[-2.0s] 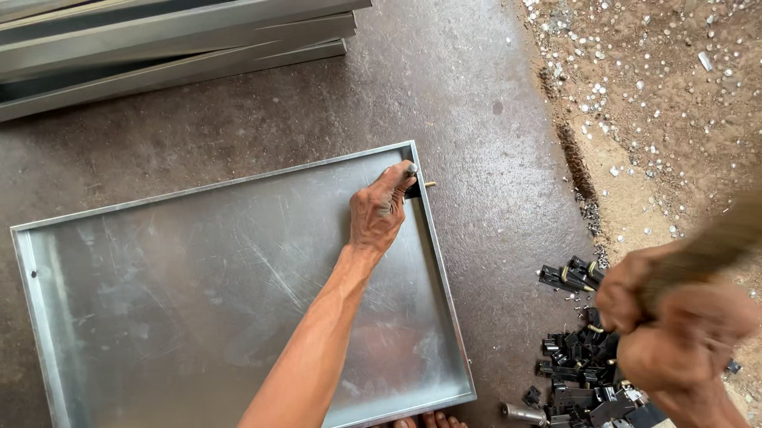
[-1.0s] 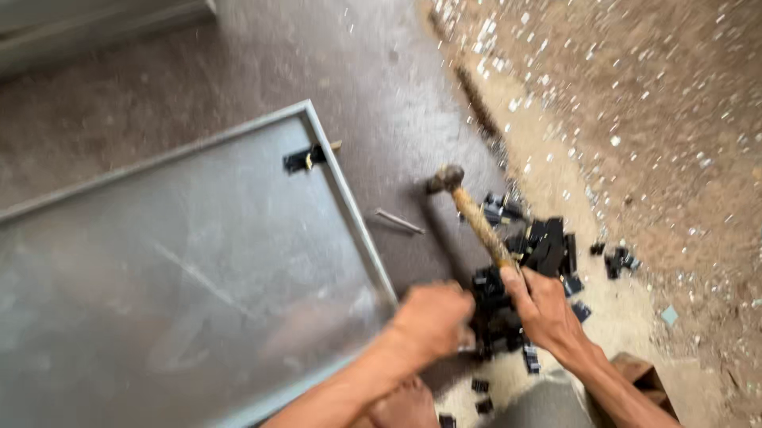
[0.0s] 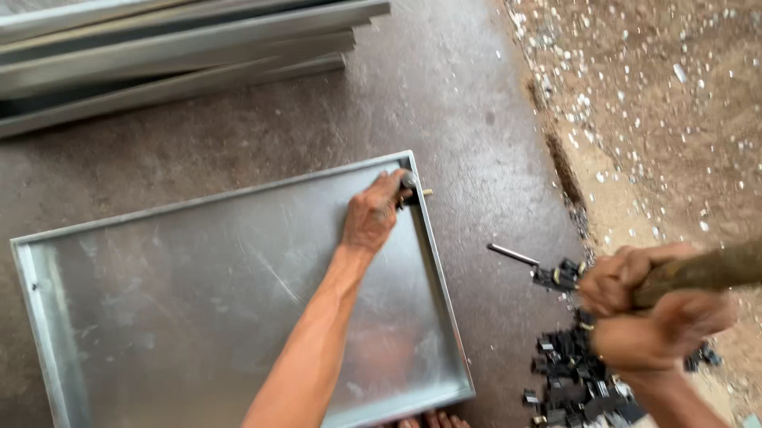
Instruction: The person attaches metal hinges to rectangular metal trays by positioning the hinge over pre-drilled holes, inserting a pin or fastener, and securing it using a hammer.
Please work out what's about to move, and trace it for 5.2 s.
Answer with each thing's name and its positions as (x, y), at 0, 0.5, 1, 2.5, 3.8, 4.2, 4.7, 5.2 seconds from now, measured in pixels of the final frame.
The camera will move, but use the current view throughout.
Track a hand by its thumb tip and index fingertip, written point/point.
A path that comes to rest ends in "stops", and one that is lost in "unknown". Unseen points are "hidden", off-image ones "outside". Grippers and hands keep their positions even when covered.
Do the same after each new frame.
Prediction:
rectangular galvanized metal tray: (238, 315) (238, 315) (238, 315) (208, 285) (227, 310) (245, 291) stops
ball-peen hammer with wooden handle: (708, 270) (699, 280) (546, 315) outside (448, 260) (418, 235) (431, 223) (436, 223)
black hinge with brass pin: (410, 199) (410, 199) (410, 199) (394, 177) (387, 181) (397, 179) stops
thick cylindrical steel punch: (407, 183) (408, 178) (469, 242) hidden (481, 234) stops
left hand: (398, 191)/(402, 171) (398, 188)/(405, 166) (464, 244)/(460, 238) outside (370, 168)/(343, 134) (391, 185)/(362, 144) stops
right hand: (633, 289)/(590, 294) (546, 274)/(526, 280) (563, 338)/(576, 334) (419, 274)/(412, 250) (506, 318)/(508, 323) (478, 294)/(480, 320) (485, 296)/(486, 321) (490, 296)/(490, 322)

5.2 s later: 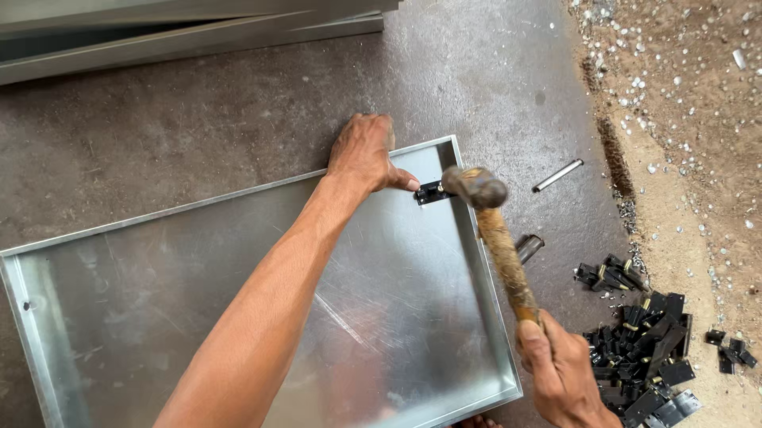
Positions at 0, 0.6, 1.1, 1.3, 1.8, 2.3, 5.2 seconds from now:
ball-peen hammer with wooden handle: (504, 256) (560, 244) (741, 325) (483, 298) (639, 274) (534, 294) (546, 356)
left hand: (415, 191)/(384, 144) (413, 189)/(384, 121) (414, 186)/(389, 128) (414, 187)/(387, 122) (410, 182)/(388, 128) (412, 181)/(385, 123) (633, 297)/(614, 272)
right hand: (529, 323)/(523, 348) (570, 331)/(542, 342) (546, 311)/(525, 317) (504, 359)/(482, 358) (558, 315)/(542, 334) (509, 289)/(502, 306) outside

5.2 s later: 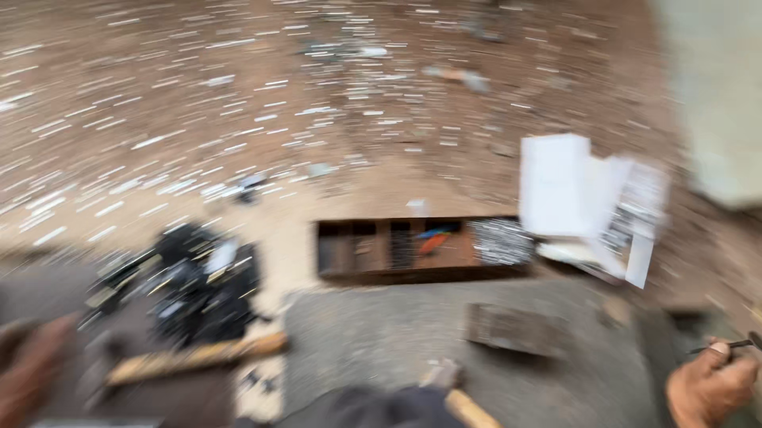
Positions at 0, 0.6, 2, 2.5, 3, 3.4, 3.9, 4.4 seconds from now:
ball-peen hammer with wooden handle: (179, 360) (179, 360) (164, 348) outside outside outside outside outside
long nail-like tool with wide head: (729, 345) outside outside outside outside outside outside outside
left hand: (64, 339)/(46, 342) outside outside outside outside outside outside outside
right hand: (516, 307)/(520, 306) outside (212, 343)/(204, 317) outside outside outside outside outside

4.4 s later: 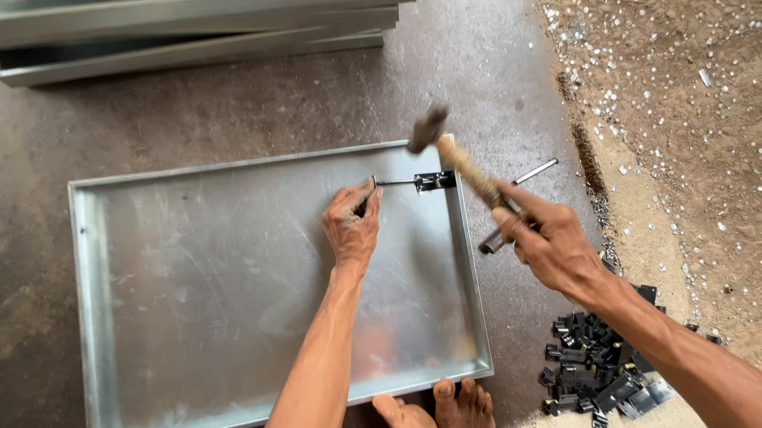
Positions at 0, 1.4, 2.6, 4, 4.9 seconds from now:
rectangular galvanized metal tray: (280, 291) (280, 291) (280, 291) outside (246, 254)
ball-peen hammer with wooden handle: (474, 178) (477, 174) (556, 351) hidden (564, 341)
long nail-like tool with wide head: (393, 183) (402, 182) hidden outside (575, 162)
left hand: (380, 189)/(373, 180) (386, 180)/(378, 183) (432, 169)/(412, 153) outside (353, 305)/(340, 295)
right hand: (498, 217)/(498, 181) (498, 192)/(491, 178) (571, 396)/(590, 378) (373, 373)/(405, 364) (577, 177)/(577, 181)

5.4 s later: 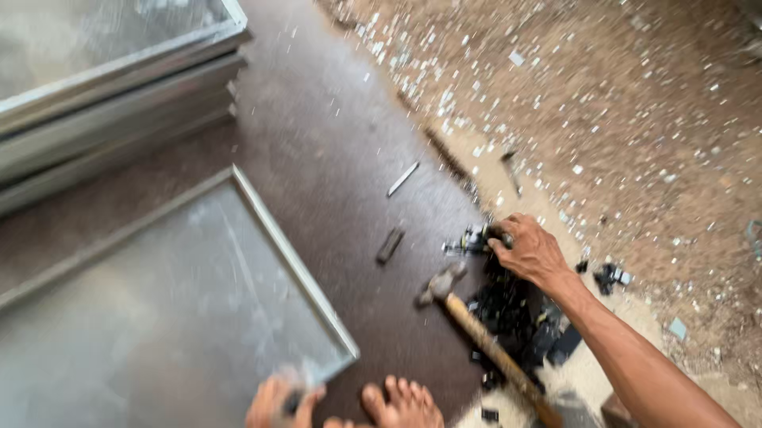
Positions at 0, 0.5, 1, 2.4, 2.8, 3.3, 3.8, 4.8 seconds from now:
ball-peen hammer with wooden handle: (486, 345) (486, 345) (486, 345) (486, 345) (486, 345) (486, 345) (457, 334) (465, 333)
black hinge with brass pin: (476, 241) (459, 251) (461, 245) (299, 344) (302, 340) (316, 339) (320, 335) (310, 337)
left hand: (321, 379)/(307, 380) (421, 319)/(411, 301) (413, 318)/(412, 309) (315, 336)/(317, 322) (318, 335)/(312, 323) (334, 328)/(327, 315) (338, 329)/(333, 324) (322, 312)/(323, 289)
right hand: (496, 230)/(500, 220) (487, 252)/(487, 237) (474, 252)/(481, 246) (346, 302)/(337, 293) (343, 336)/(348, 323) (421, 341)/(426, 314) (483, 382)/(484, 356) (496, 369)/(498, 388)

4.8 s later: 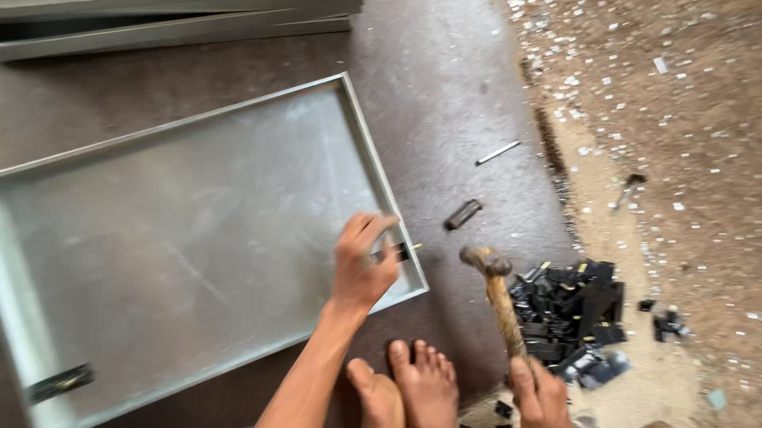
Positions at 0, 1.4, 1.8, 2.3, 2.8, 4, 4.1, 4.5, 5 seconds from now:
ball-peen hammer with wooden handle: (506, 319) (554, 298) (498, 291) (521, 318) (517, 334) (472, 302) (504, 309) (534, 350) (534, 350)
thin steel punch: (498, 152) (403, 241) (408, 241) (470, 204) (495, 237) stops
thick cylindrical steel punch: (463, 214) (463, 214) (463, 214) (463, 214) (388, 226) (398, 225) (404, 231) (475, 335) (475, 335)
left hand: (385, 244)/(396, 222) (407, 244)/(408, 230) (406, 235)/(412, 227) (470, 244)/(456, 225) (392, 231)/(400, 209) (390, 232)/(396, 212) (395, 241)/(410, 228) (392, 251)/(391, 242) (384, 263)/(372, 244)
right hand: (523, 363)/(515, 382) (570, 365)/(548, 371) (522, 343)/(516, 346) (538, 372)/(539, 378) (532, 376)/(529, 401) (491, 346)/(497, 361) (520, 362)/(525, 372) (565, 329)/(574, 323) (570, 230)/(578, 233)

